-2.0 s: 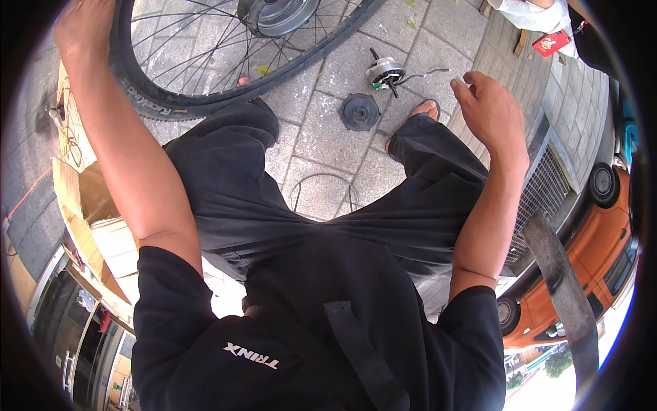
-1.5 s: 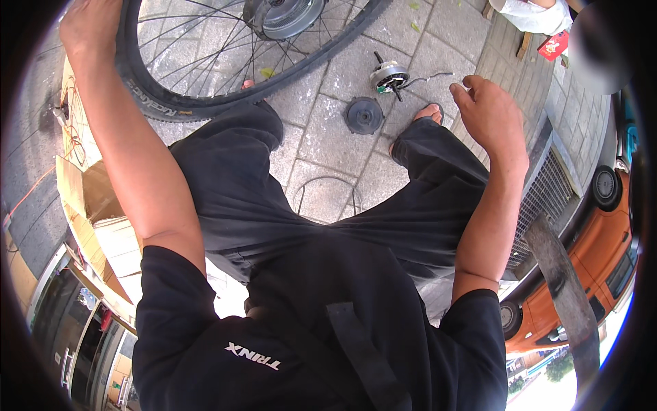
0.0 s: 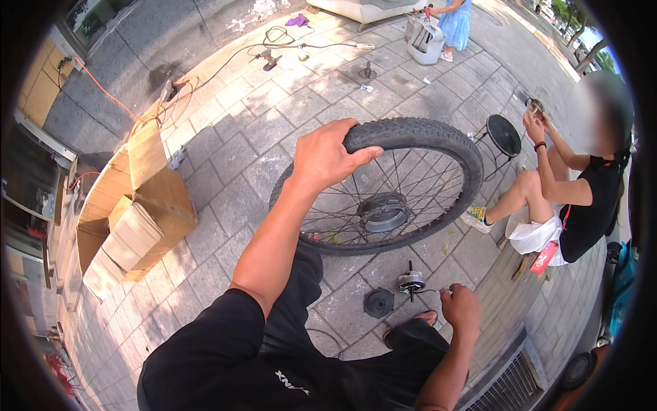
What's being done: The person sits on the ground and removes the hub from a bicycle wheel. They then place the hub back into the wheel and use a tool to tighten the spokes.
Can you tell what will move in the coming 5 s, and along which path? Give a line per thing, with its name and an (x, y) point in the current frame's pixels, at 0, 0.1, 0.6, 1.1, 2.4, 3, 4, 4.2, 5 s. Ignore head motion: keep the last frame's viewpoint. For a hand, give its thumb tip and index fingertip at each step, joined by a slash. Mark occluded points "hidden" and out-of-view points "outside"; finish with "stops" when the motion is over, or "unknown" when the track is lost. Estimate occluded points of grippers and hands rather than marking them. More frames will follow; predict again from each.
bicycle wheel with black knobby tire: (380, 197) (379, 197) (381, 197) (384, 199) (393, 202) stops
left hand: (380, 156)/(355, 128) (377, 157)/(352, 129) (374, 158)/(351, 130) (371, 157)/(347, 128) (366, 149)/(338, 120) (366, 148)/(335, 116) (368, 148)/(337, 116) (368, 148)/(339, 117) (362, 138)/(330, 108)

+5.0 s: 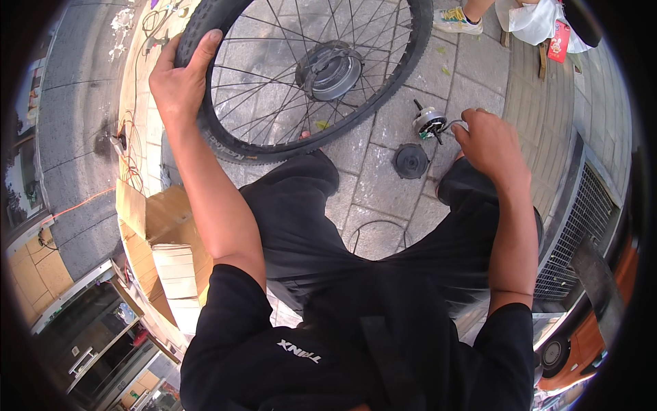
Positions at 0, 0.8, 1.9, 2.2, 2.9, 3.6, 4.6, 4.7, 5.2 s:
bicycle wheel with black knobby tire: (320, 59) (316, 64) (318, 62) (320, 62) (322, 60) (327, 69) (345, 60) (344, 60) (355, 58)
left hand: (218, 32)/(183, 39) (211, 25)/(197, 28) (209, 29)/(183, 33) (209, 28)/(183, 33) (208, 28)/(177, 35) (267, 55)/(226, 53) (316, 117)/(259, 82) stops
right hand: (459, 127)/(472, 128) (462, 130)/(474, 132) (460, 132)/(473, 133) (459, 133)/(472, 133) (462, 132)/(474, 131) (436, 130)/(435, 113) (386, 104)/(383, 91) (378, 106)/(373, 99) (391, 123)/(385, 96)

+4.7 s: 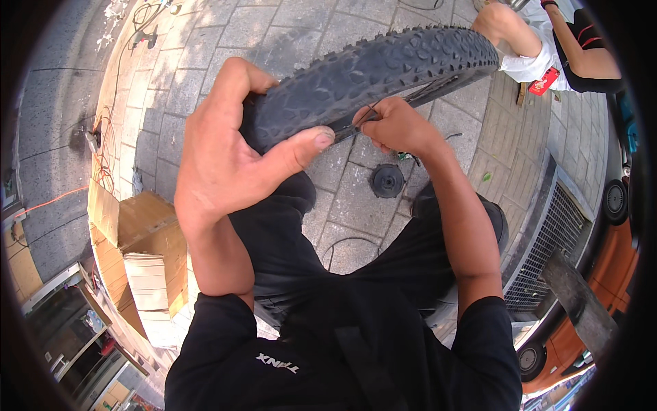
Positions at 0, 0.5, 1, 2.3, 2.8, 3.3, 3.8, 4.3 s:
bicycle wheel with black knobby tire: (361, 87) (372, 86) (376, 87) (329, 103) (310, 106) (318, 105) (311, 90) (300, 81)
left hand: (326, 142)/(268, 95) (332, 141)/(272, 93) (323, 125)/(272, 81) (170, 123)/(176, 110) (172, 120)/(177, 102) (192, 104)/(189, 95) (178, 31)/(175, 42) (173, 12)/(159, 37)
right hand: (367, 128)/(362, 121) (379, 146)/(375, 119) (369, 144)/(366, 116) (451, 115)/(474, 70) (433, 121)/(458, 71) (434, 113)/(458, 66) (441, 98)/(449, 75) (439, 160)/(446, 154)

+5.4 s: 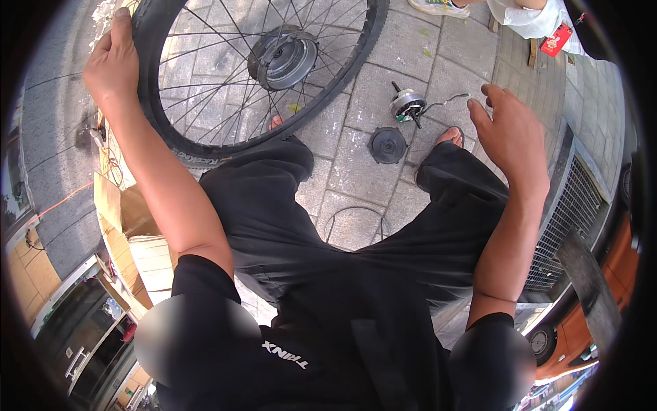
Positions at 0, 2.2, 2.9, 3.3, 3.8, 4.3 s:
bicycle wheel with black knobby tire: (271, 48) (264, 42) (251, 47) (266, 81) (265, 56) (308, 82)
left hand: (127, 10)/(117, 30) (148, 12)/(155, 27) (153, 4)/(152, 21) (204, 92)/(175, 39) (206, 160)/(159, 127) (321, 175)/(325, 141)
right hand: (478, 102)/(491, 103) (439, 116)/(451, 109) (431, 117)/(444, 106) outside/(404, 10) outside (391, 45)/(395, 47)

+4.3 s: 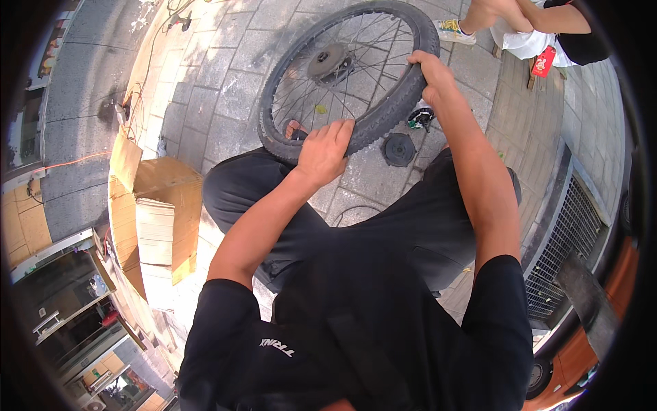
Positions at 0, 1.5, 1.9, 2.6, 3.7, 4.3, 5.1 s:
bicycle wheel with black knobby tire: (341, 74) (404, 71) (413, 76) stops
left hand: (341, 154)/(350, 121) (432, 179)/(425, 119) (369, 179)/(376, 171) (369, 182)/(380, 173) (368, 186)/(378, 177) (365, 191)/(375, 183) (361, 193)/(373, 185)
right hand: (409, 54)/(412, 58) (459, 9)/(453, 8) (513, 32)/(499, 37) (526, 40)/(507, 43) (529, 43)/(510, 45) (529, 40)/(509, 41) (524, 37)/(507, 41)

